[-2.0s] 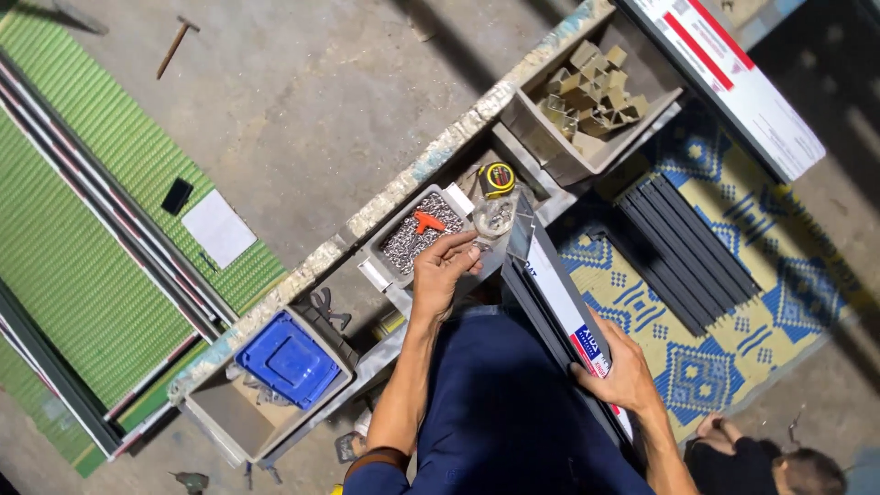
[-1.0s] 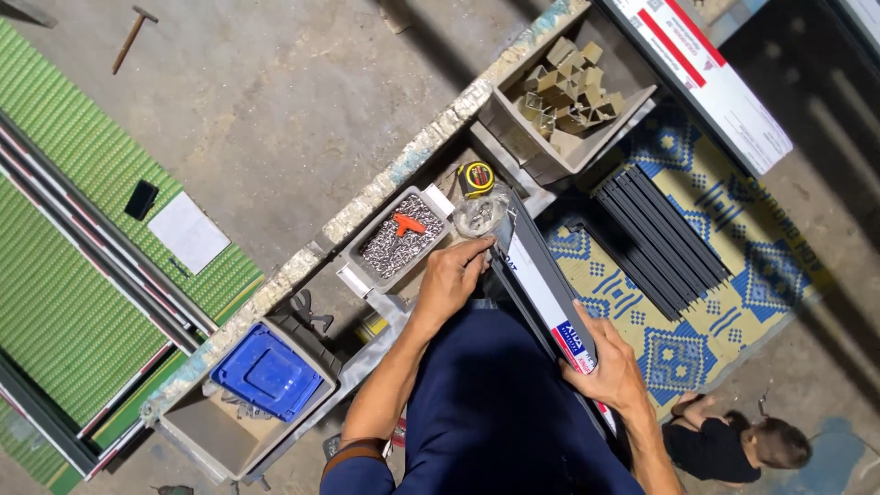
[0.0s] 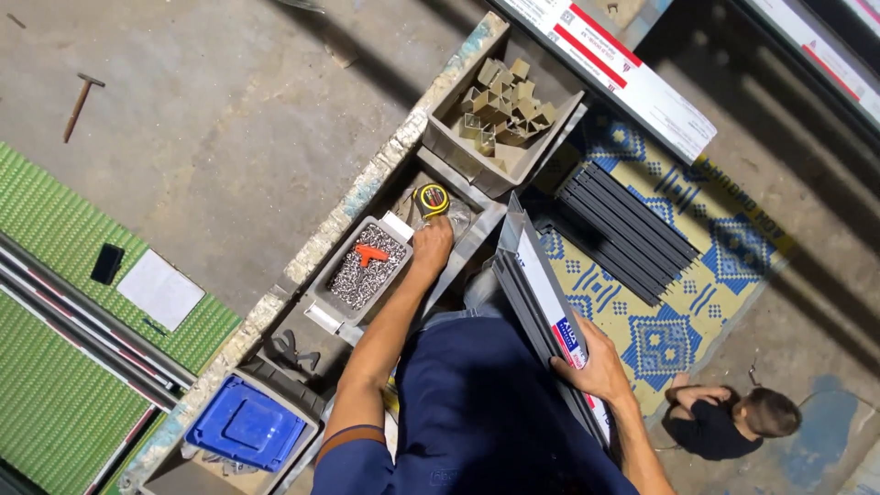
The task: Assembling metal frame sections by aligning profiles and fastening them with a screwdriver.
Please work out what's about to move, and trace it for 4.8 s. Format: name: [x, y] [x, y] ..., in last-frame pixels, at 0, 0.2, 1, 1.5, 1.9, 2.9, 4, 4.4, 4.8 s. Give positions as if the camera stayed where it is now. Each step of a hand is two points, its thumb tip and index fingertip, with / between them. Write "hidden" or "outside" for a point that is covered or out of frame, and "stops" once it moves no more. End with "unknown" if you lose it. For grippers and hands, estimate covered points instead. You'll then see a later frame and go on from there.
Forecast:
grey aluminium profile with white label film: [561, 337] [562, 335] [548, 331] [550, 343] [553, 351] [554, 343] [600, 186] [553, 232] [516, 280]
tan metal corner connector: hidden hidden hidden hidden hidden hidden [479, 102] [415, 196] hidden
small metal alignment plate: hidden hidden hidden [432, 232] [431, 255] [440, 245] hidden hidden hidden
left hand: [440, 227]/[443, 228] [442, 229]/[445, 228] [439, 240]/[437, 233] [425, 238]/[423, 226] [424, 254]/[423, 258] [440, 252]/[444, 248] [464, 111]/[453, 95] [400, 198]/[401, 189] [376, 300]/[358, 271]
right hand: [553, 363]/[568, 308] [554, 362]/[565, 310] [546, 359]/[551, 301] [547, 368]/[551, 309] [546, 373]/[540, 316] [550, 369]/[536, 310] [627, 235]/[622, 167] [587, 273]/[565, 206] [557, 318]/[522, 256]

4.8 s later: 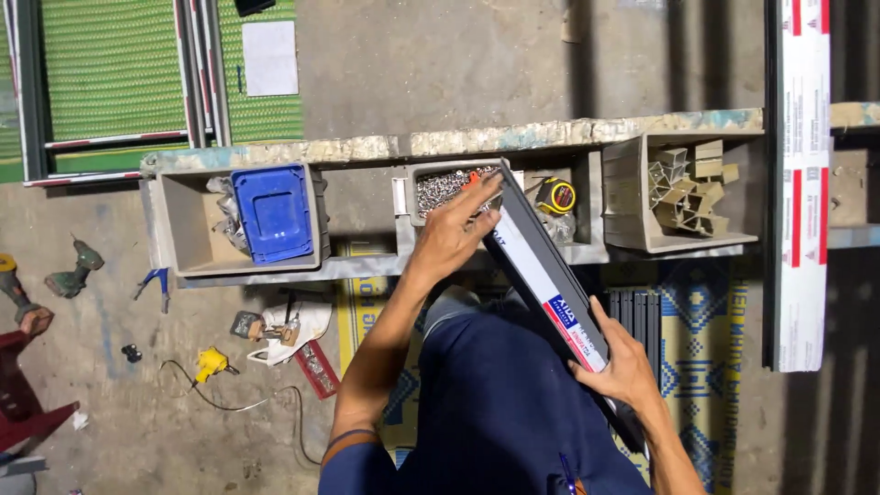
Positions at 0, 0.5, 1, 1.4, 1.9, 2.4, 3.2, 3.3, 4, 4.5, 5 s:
grey aluminium profile with white label film: [571, 311] [765, 201] outside outside outside outside outside outside outside outside outside
left hand: [492, 213]/[495, 180] [482, 221]/[487, 216] [530, 225]/[533, 229] [561, 238]/[550, 221] [679, 245]/[676, 248] [672, 247]/[666, 244] [663, 256]/[659, 239] [663, 255]/[652, 232] [664, 258]/[658, 254] [678, 266]/[676, 270] [525, 231]/[528, 233]
right hand: [571, 367]/[595, 299] [739, 215]/[771, 205] outside outside outside outside outside outside outside outside outside

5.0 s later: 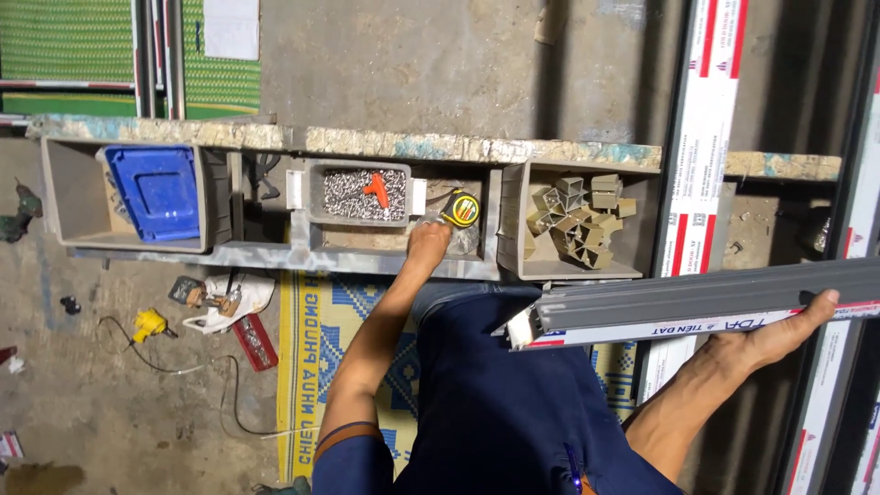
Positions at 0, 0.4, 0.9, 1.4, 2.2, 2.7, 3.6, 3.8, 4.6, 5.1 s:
grey aluminium profile with white label film: [756, 298] [757, 295] [758, 276] [763, 272] [778, 279] [775, 277] [773, 276] [778, 279] [795, 310] [814, 375]
small metal alignment plate: hidden hidden hidden [483, 287] [501, 300] [495, 289] [511, 309] [515, 312] hidden hidden
left hand: [438, 234]/[443, 236] [442, 239]/[437, 236] [436, 237]/[438, 233] [490, 288]/[501, 286] [495, 304]/[508, 294] [492, 300]/[496, 282] [500, 307]/[496, 308] [507, 312]/[502, 314] [504, 245]/[511, 233] [552, 241]/[555, 198]
right hand: [832, 292]/[816, 270] [833, 289]/[822, 277] [833, 271]/[819, 252] [832, 262]/[823, 241] [847, 273]/[837, 250] [840, 272]/[836, 260] [841, 270]/[829, 252] [844, 271]/[839, 255] [865, 311]/[855, 301] [874, 399]/outside

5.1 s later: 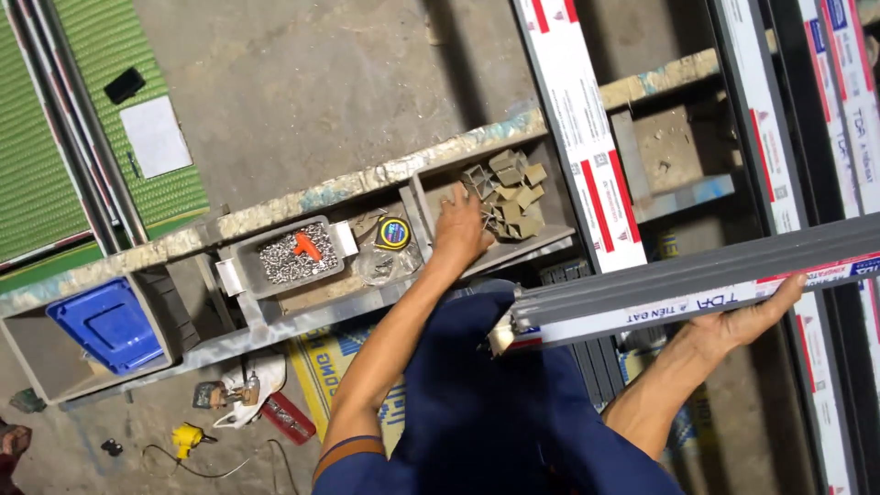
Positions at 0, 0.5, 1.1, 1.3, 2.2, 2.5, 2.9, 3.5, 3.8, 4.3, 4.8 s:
grey aluminium profile with white label film: [736, 275] [736, 265] [709, 249] [708, 248] [541, 205] [411, 209] [276, 286] [219, 301] [211, 290] [216, 270] [189, 280]
tan metal corner connector: hidden hidden hidden hidden hidden hidden [188, 115] [106, 162] [93, 157] [93, 130] [77, 143]
tan metal corner connector: hidden [450, 294] [468, 330] [467, 325] [399, 340] [313, 383] [274, 445] [254, 449] [243, 452] [236, 431] hidden
orange T-handle screwdriver: [305, 247] [305, 247] [305, 247] [305, 247] [305, 247] [305, 247] [305, 247] [305, 247] [305, 247] [321, 255] [340, 264]
left hand: [485, 234]/[472, 194] [450, 319]/[448, 264] [459, 346]/[460, 332] [462, 340]/[459, 319] [398, 363]/[388, 332] [309, 397]/[299, 361] [304, 464]/[278, 456] [239, 456]/[249, 444] [240, 444]/[243, 438] [234, 426]/[233, 430] [299, 280]/[295, 275]
right hand: [787, 280]/[802, 250] [817, 263]/[810, 227] [783, 239]/[776, 199] [783, 234]/[780, 191] unknown

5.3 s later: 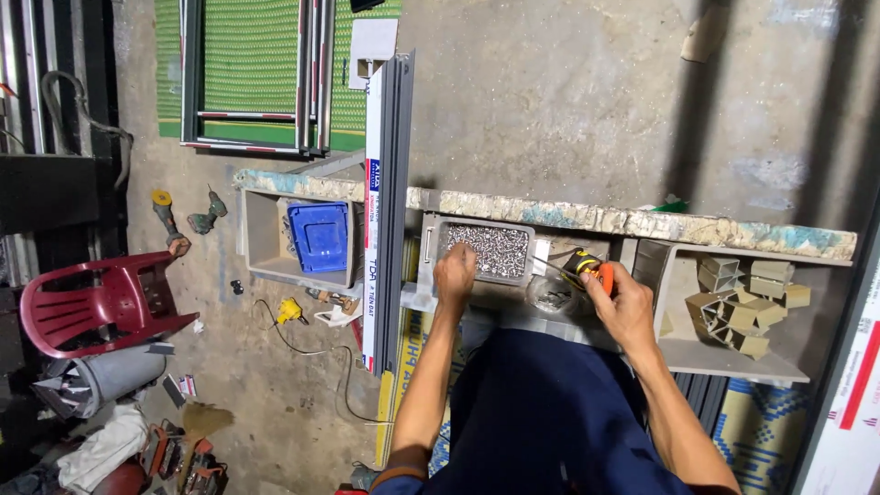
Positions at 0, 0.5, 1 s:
orange T-handle screwdriver: [601, 278] [551, 274] [527, 238]
left hand: [473, 253]/[472, 257] [455, 236]/[467, 232] [437, 212]/[445, 207]
right hand: [583, 280]/[594, 286] [552, 287]/[554, 284] [531, 248]/[524, 228]

